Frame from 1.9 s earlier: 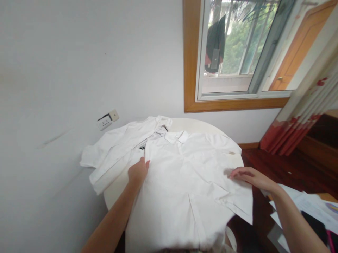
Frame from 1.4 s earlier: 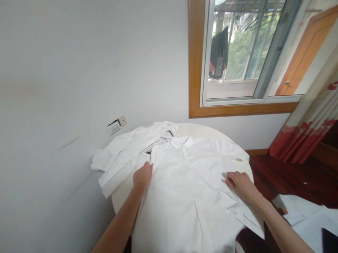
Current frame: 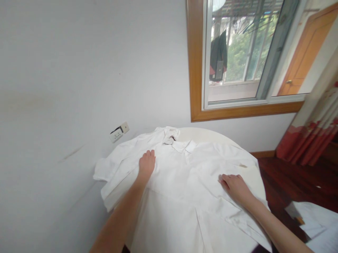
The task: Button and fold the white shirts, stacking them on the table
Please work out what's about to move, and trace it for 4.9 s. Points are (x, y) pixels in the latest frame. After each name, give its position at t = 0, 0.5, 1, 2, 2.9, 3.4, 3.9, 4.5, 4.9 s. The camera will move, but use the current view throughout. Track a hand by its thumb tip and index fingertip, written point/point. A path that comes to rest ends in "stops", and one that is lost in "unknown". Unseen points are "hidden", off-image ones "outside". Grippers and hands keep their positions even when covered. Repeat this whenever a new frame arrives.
white collared button-up shirt: (193, 200) (194, 200) (195, 197) (194, 193) stops
left hand: (155, 156)/(154, 154) (176, 174)/(175, 165) (177, 172)/(175, 163) (192, 177)/(193, 168) stops
right hand: (222, 181)/(224, 183) (222, 181)/(226, 183) (222, 177)/(227, 181) (198, 186)/(194, 173) (198, 186)/(193, 173) (218, 156)/(214, 154) (243, 147)/(243, 149) (228, 137)/(228, 138) (209, 155)/(208, 156)

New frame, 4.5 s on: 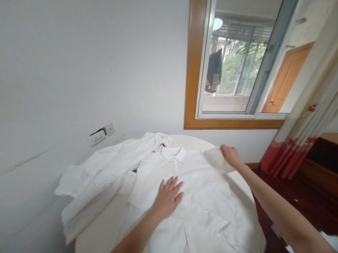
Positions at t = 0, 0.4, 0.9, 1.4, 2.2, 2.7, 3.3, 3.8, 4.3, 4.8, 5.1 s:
white collared button-up shirt: (183, 212) (182, 213) (184, 213) (184, 212) (183, 215) (183, 220) (185, 218) (187, 222) (184, 222) (183, 216) (183, 215)
right hand: (222, 150)/(222, 150) (201, 168)/(200, 168) (227, 160)/(220, 158) (228, 159)/(222, 157) (217, 179)/(222, 184) (180, 191)/(183, 196) (208, 169)/(205, 167) (210, 167)/(209, 165) (214, 166)/(216, 166) (217, 164)/(219, 169) (217, 166)/(219, 170)

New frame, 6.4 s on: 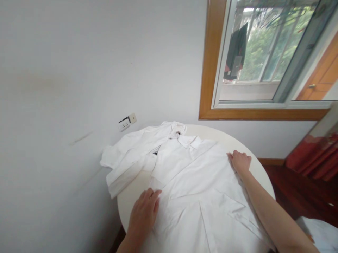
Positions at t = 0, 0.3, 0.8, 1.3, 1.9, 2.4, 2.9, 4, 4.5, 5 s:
left hand: (155, 199)/(161, 193) (180, 191)/(187, 182) (189, 201)/(192, 182) (205, 193)/(206, 177) unknown
right hand: (230, 154)/(235, 156) (216, 157)/(216, 152) (212, 155)/(216, 149) (211, 149)/(215, 143) (208, 147)/(212, 142) (178, 162)/(174, 162) (165, 163)/(160, 161) (188, 162)/(186, 156) (210, 163)/(206, 158) (229, 173)/(225, 169)

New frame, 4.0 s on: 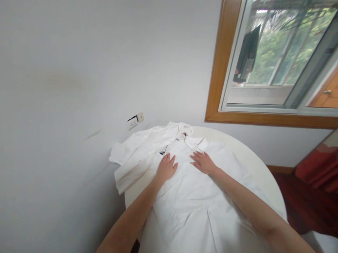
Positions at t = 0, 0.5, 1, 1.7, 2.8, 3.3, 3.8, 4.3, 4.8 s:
white collared button-up shirt: (204, 200) (204, 199) (206, 199) (207, 207) (206, 205) (207, 204) (205, 204) (210, 208) (209, 210)
left hand: (177, 163)/(175, 156) (196, 176)/(196, 166) (197, 180)/(199, 172) (229, 217)/(226, 215) (253, 230)/(248, 221) (254, 229)/(256, 229) unknown
right hand: (194, 163)/(192, 157) (217, 166)/(213, 160) (237, 178)/(232, 173) (243, 186)/(245, 190) (263, 197)/(266, 203) (268, 201)/(273, 210) (267, 205)/(266, 203) (248, 229)/(238, 206) (239, 226)/(230, 205)

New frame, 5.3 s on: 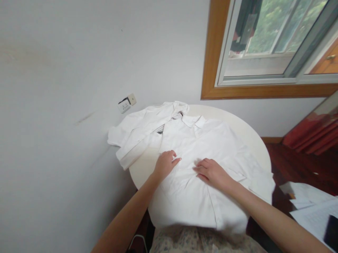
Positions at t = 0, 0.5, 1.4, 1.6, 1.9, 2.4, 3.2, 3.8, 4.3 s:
left hand: (180, 159)/(176, 158) (178, 158)/(175, 161) (170, 165)/(165, 170) (170, 166)/(165, 170) (170, 167)/(165, 170) (179, 154)/(175, 157) (181, 155)/(176, 157) (181, 160)/(175, 158) (175, 166)/(169, 165)
right hand: (198, 175)/(194, 171) (190, 180)/(188, 178) (184, 181)/(182, 182) (184, 184)/(182, 184) (185, 184)/(182, 185) (198, 171)/(194, 169) (191, 182)/(187, 180) (194, 184)/(189, 183) (213, 172)/(208, 163)

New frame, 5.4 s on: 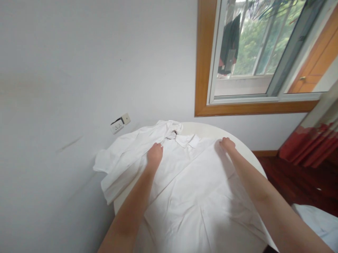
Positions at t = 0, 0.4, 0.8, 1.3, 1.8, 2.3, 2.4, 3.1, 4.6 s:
white collared button-up shirt: (198, 197) (197, 195) (197, 184) (196, 182) (198, 188) (201, 198) (201, 200) (200, 206) (194, 187)
left hand: (161, 147)/(161, 148) (161, 144)/(161, 144) (162, 131)/(161, 131) (175, 148)/(175, 138) (188, 168)/(187, 159) (192, 187)/(193, 175) (190, 188)/(192, 176) (184, 205)/(187, 188) (164, 135)/(164, 135)
right hand: (221, 142)/(223, 141) (219, 141)/(219, 139) (219, 130)/(217, 128) (206, 145)/(204, 138) (198, 161)/(197, 153) (198, 180)/(195, 168) (200, 182)/(196, 170) (214, 194)/(211, 178) (215, 132)/(213, 133)

